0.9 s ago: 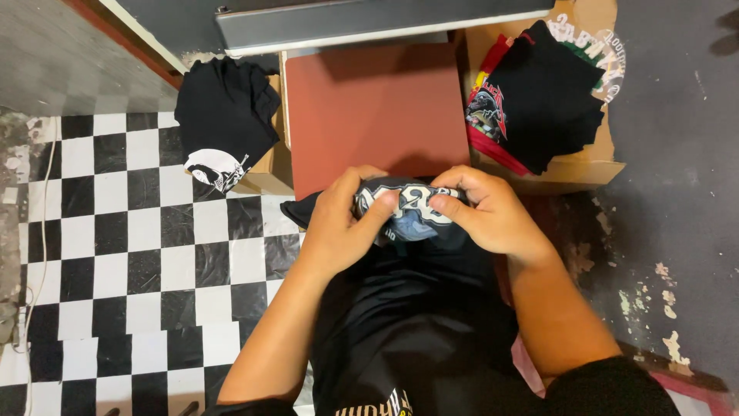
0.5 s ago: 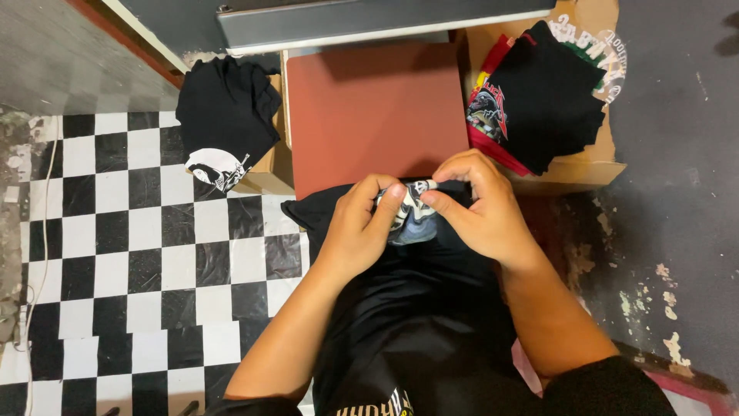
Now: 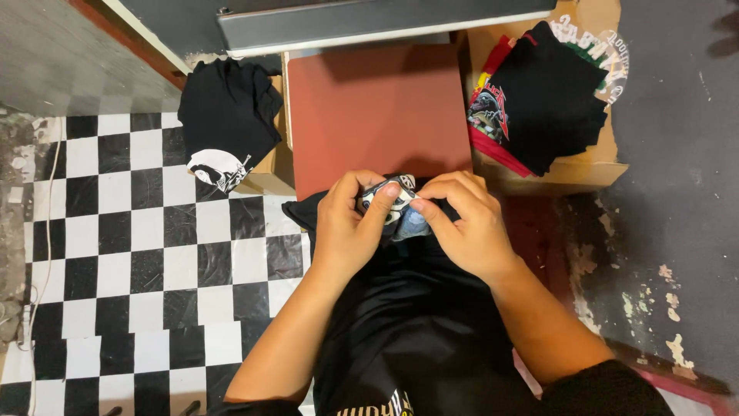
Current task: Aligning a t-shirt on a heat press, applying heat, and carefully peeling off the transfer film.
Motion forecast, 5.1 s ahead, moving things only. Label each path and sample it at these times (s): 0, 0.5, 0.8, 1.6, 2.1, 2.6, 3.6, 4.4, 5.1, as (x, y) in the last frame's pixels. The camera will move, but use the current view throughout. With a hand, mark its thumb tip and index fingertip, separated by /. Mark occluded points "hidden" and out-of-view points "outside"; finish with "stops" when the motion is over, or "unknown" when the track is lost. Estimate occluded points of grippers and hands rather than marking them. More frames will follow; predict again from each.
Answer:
left hand: (399, 189)/(387, 182) (395, 184)/(390, 184) (395, 185)/(392, 185) (406, 208)/(411, 199) (401, 201)/(401, 189) (401, 194)/(397, 190) (357, 226)/(359, 201) (362, 241)/(367, 232) (349, 233)/(333, 208)
right hand: (414, 200)/(416, 198) (412, 208)/(416, 213) (414, 216)/(418, 219) (418, 204)/(417, 195) (407, 207)/(413, 197) (410, 207)/(418, 210) (468, 246)/(465, 206) (458, 181)/(449, 170) (485, 163)/(485, 158)

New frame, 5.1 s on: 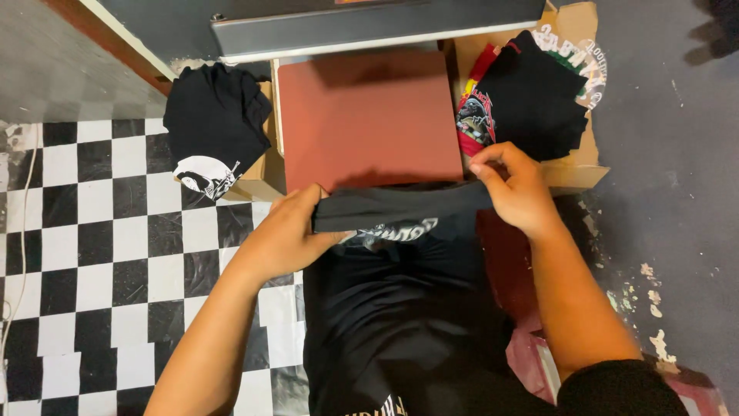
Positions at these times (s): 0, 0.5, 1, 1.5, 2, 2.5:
black t-shirt with white lettering and blue graphic: (400, 218) (403, 211) (391, 224) (406, 241) (408, 238) (403, 230)
left hand: (343, 238)/(327, 213) (342, 226)/(339, 189) (315, 233)/(321, 195) (409, 226)/(415, 209) (395, 219)/(393, 225) (376, 207)/(376, 210)
right hand: (475, 168)/(475, 163) (468, 186)/(479, 159) (461, 251)/(450, 202) (426, 231)/(429, 210) (429, 225)/(438, 195) (443, 222)/(446, 198)

